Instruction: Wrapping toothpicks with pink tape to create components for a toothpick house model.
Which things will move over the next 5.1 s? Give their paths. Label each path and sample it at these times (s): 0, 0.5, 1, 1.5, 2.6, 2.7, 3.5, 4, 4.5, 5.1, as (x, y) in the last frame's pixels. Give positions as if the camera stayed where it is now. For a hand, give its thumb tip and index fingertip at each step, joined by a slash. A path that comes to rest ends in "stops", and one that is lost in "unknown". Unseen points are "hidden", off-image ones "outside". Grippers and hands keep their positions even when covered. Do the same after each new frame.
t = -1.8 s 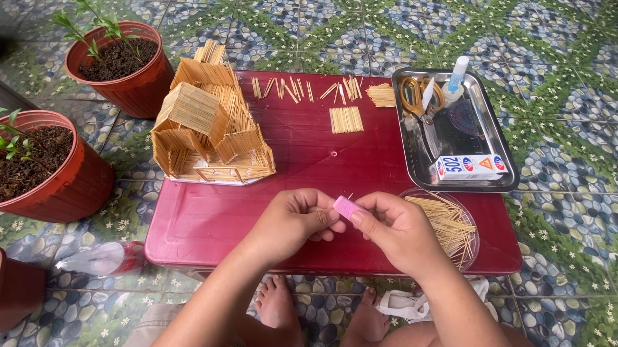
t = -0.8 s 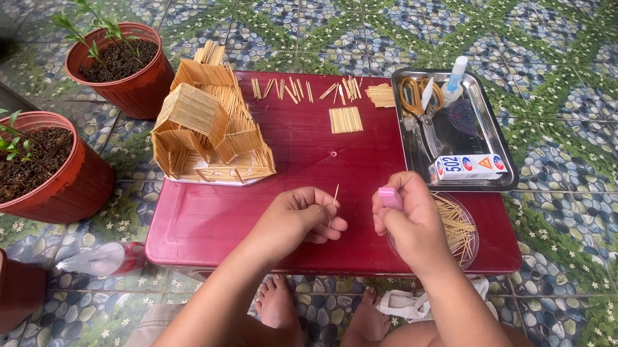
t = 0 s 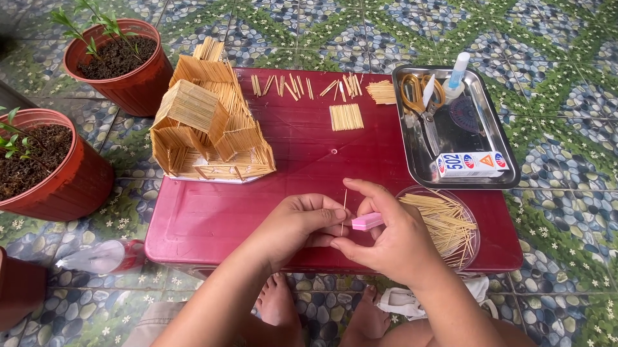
small pink block: (367, 222) (366, 222) (366, 223) (364, 223) (362, 225) (362, 224) (361, 226) (361, 226) (361, 226) (397, 208)
right hand: (339, 245)/(344, 183) (341, 244)/(342, 189) (342, 246)/(343, 191) (341, 245)/(343, 192) (341, 245)/(341, 194) (341, 245)/(341, 194) (341, 245)/(339, 195) (340, 245)/(339, 194) (340, 245)/(339, 193) (364, 201)/(364, 195)

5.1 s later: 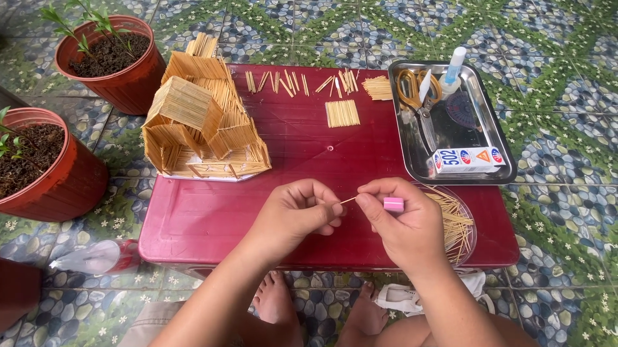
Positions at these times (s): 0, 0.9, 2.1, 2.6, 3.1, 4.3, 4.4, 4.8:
left hand: (340, 209)/(336, 205) (350, 215)/(349, 219) (352, 217)/(350, 217) (350, 221)/(344, 217) (351, 219)/(346, 217) (350, 218)/(350, 215) (351, 220)/(349, 215) (348, 216)/(346, 210)

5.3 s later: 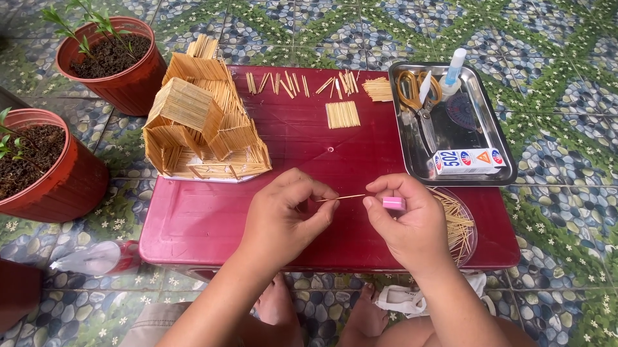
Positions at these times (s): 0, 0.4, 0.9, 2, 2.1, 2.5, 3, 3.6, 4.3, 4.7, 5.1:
small pink block: (393, 203) (389, 209) (387, 210) (389, 173) (388, 174) (401, 172) (436, 210) (435, 208) (381, 194) (376, 197) (360, 193)
single toothpick: (340, 198) (341, 201) (339, 199) (383, 151) stops
small bunch of toothpicks: hidden hidden hidden hidden hidden hidden hidden hidden (346, 196) (335, 186) (340, 184)
left hand: (336, 205)/(335, 199) (334, 206)/(335, 201) (336, 203)/(334, 200) (322, 195)/(320, 173) (321, 196)/(320, 175) (320, 195)/(323, 177) (320, 195)/(325, 184) (322, 195)/(327, 189) (352, 219)/(352, 210) (344, 208)/(336, 202) (341, 206)/(335, 199)
right hand: (365, 199)/(368, 190) (360, 203)/(361, 198) (357, 204)/(359, 201) (389, 173)/(389, 168) (386, 175)/(387, 169) (397, 172)/(397, 164) (432, 219)/(436, 224) (433, 220)/(446, 226) (352, 201)/(350, 195) (357, 204)/(352, 192) (363, 198)/(352, 193)

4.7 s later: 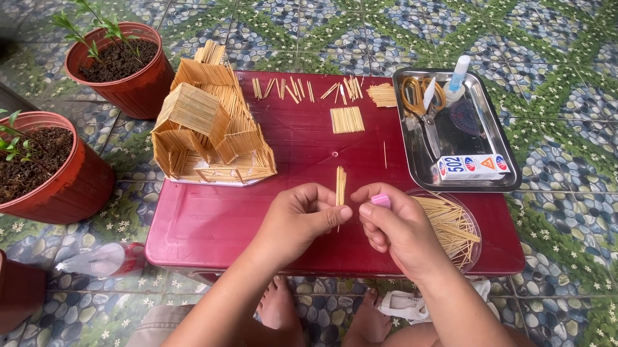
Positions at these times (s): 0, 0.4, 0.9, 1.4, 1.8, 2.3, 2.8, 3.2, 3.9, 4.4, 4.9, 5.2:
small pink block: (380, 200) (365, 197) (356, 203) (367, 190) (362, 186) (348, 202) (361, 184) (367, 187) (378, 176) (361, 193) (372, 208) (384, 200)
small bunch of toothpicks: (340, 190) (345, 187) (349, 194) (345, 192) (346, 201) (349, 192) (346, 200) (345, 191) (348, 200) (345, 193) (321, 190) (322, 195)
left hand: (349, 212)/(341, 206) (346, 209)/(340, 203) (347, 216)/(344, 210) (341, 213)/(340, 210) (344, 218)/(341, 214) (343, 215)/(340, 215) (341, 215)/(338, 215) (337, 206)/(343, 215) (339, 212)/(345, 227) (338, 204)/(344, 224) (336, 200)/(337, 188) (335, 204)/(334, 193)
right hand: (362, 208)/(357, 196) (368, 201)/(357, 197) (358, 201)/(355, 210) (373, 189)/(362, 194) (369, 188)/(360, 192) (353, 203)/(347, 208) (371, 187)/(362, 190) (376, 189)/(365, 193) (388, 178)/(376, 183) (369, 197)/(359, 195) (348, 216)/(347, 204) (357, 205)/(358, 203)

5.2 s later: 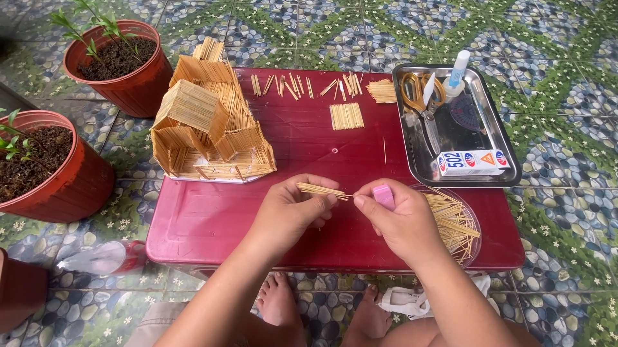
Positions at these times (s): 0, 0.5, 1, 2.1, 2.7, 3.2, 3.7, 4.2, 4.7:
small pink block: (383, 196) (413, 183) (459, 181) (355, 195) (349, 200) (345, 203) (372, 172) (347, 197) (351, 198)
small bunch of toothpicks: (322, 191) (305, 180) (317, 188) (343, 190) (346, 191) stops
single toothpick: (348, 196) (368, 183) hidden hidden hidden hidden hidden hidden hidden
left hand: (334, 199)/(334, 189) (320, 185)/(317, 176) (322, 189)/(331, 184) (340, 206)/(342, 205) (346, 217)/(343, 214) (344, 215)/(342, 213) (344, 212)/(343, 214) stops
right hand: (357, 201)/(358, 199) (387, 190)/(387, 185) (454, 190)/(450, 185) (358, 200)/(349, 201) (350, 201)/(351, 208) (349, 203)/(345, 213) (379, 176)/(371, 182) (354, 197)/(351, 204) (357, 198)/(352, 201)

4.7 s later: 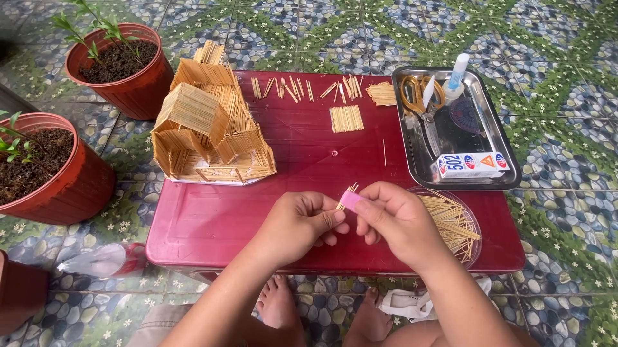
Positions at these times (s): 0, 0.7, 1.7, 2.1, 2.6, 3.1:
small pink block: (351, 200) (374, 201) (419, 178) (436, 167) (452, 163) (443, 208)
small bunch of toothpicks: (347, 197) (349, 197) (345, 146) (343, 93) stops
left hand: (343, 213)/(343, 217) (342, 212)/(345, 213) (336, 159)/(334, 157) (334, 101)/(335, 102) (349, 145)/(347, 145) (319, 186)/(325, 193)
right hand: (357, 200)/(352, 204) (348, 208)/(349, 201) (395, 175)/(392, 166) (418, 168)/(413, 162) (430, 164)/(428, 156) (434, 228)/(443, 228)

